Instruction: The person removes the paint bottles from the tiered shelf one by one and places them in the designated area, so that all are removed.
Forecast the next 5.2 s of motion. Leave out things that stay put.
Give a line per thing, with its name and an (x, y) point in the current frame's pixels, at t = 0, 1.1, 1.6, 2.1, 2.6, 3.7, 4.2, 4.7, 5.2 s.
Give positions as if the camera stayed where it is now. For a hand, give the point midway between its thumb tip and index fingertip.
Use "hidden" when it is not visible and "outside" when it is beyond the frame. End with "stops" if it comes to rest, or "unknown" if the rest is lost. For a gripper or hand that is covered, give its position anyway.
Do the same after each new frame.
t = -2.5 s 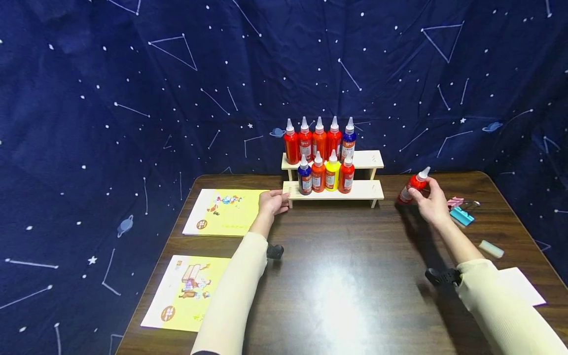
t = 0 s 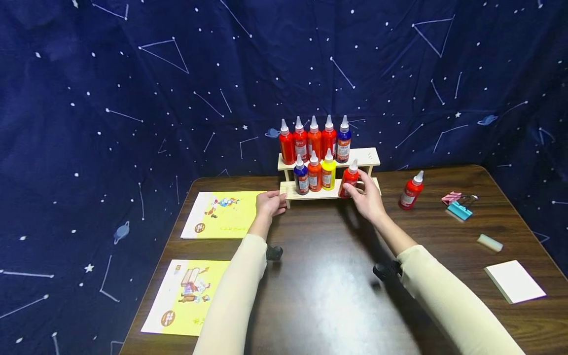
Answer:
red paint bottle: (349, 179) (425, 210) stops
yellow paint bottle: (328, 172) (328, 172) (328, 172) (328, 172) (328, 172) (332, 177) (374, 205) (435, 234) (441, 228)
right hand: (336, 177) (411, 206) (411, 205) (419, 189) (332, 182) (319, 175) (359, 204) (419, 228) (427, 223)

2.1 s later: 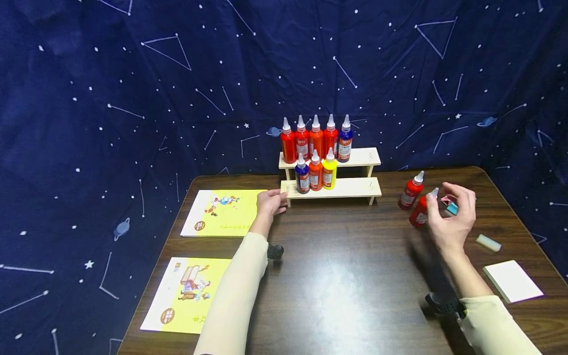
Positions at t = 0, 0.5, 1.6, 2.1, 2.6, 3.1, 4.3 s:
yellow paint bottle: (329, 171) (329, 171) (333, 176) (374, 205) (434, 233) (441, 227) (440, 227)
right hand: (420, 189) (334, 181) (320, 174) (360, 203) (419, 228) (427, 223) (337, 192)

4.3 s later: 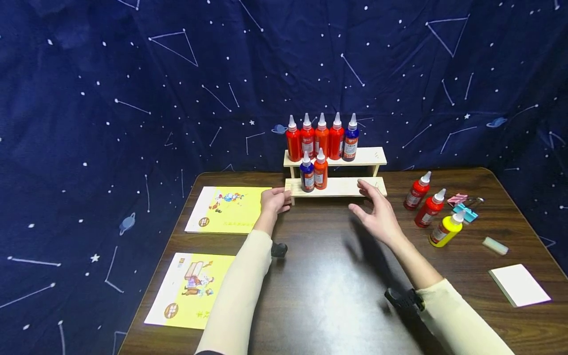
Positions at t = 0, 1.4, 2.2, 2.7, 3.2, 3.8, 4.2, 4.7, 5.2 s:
orange paint bottle: (320, 172) (337, 182) (399, 199) (397, 194) stops
blue paint bottle: (307, 174) (307, 174) (307, 174) (307, 174) (307, 174) (307, 174) (307, 173) (311, 177) (367, 206)
right hand: (342, 191) (327, 176) (388, 192) (386, 187) (379, 174) (307, 179) (297, 171) (299, 177) (353, 206)

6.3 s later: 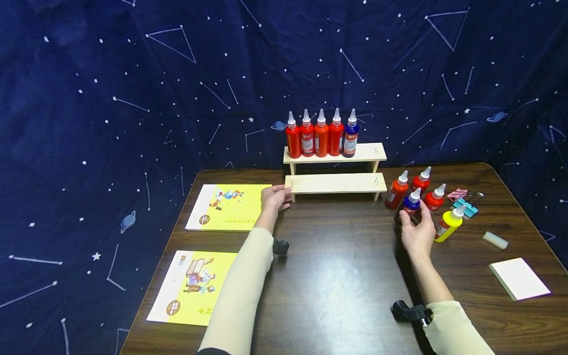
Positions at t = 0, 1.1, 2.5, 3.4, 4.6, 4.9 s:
blue paint bottle: (351, 135) (351, 135) (349, 168) (420, 224) (421, 215) (421, 215)
right hand: (398, 205) (351, 148) (337, 169) (407, 222) (415, 216) (418, 204)

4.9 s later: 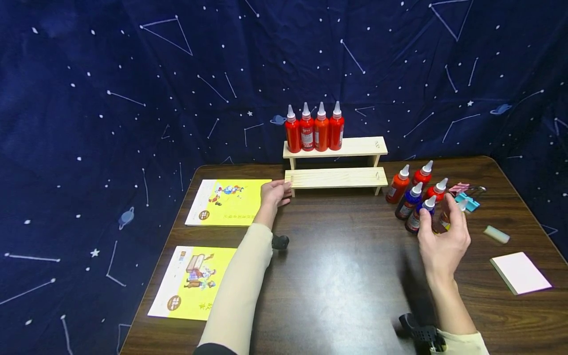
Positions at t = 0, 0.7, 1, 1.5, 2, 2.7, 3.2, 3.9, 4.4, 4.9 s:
red paint bottle: (335, 128) (335, 128) (336, 127) (342, 135) (380, 207) (458, 241) (458, 238) (461, 235) stops
right hand: (419, 199) (333, 135) (325, 127) (331, 136) (370, 205) (447, 237) (448, 235) (414, 197) (331, 153) (318, 130)

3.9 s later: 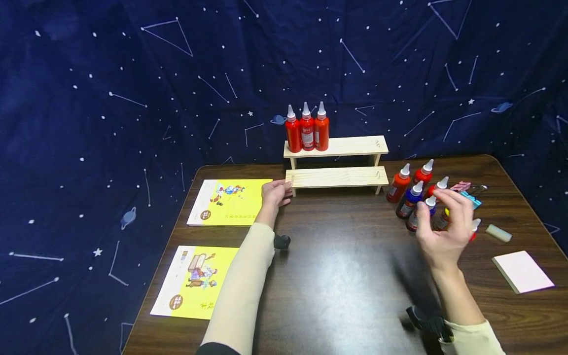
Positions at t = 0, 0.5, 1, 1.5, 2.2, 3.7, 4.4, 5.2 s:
orange paint bottle: (321, 129) (321, 129) (321, 129) (321, 130) (345, 175) (432, 229) stops
right hand: (414, 196) (331, 152) (319, 130) (308, 131) (333, 174) (439, 218) (315, 154) (298, 130)

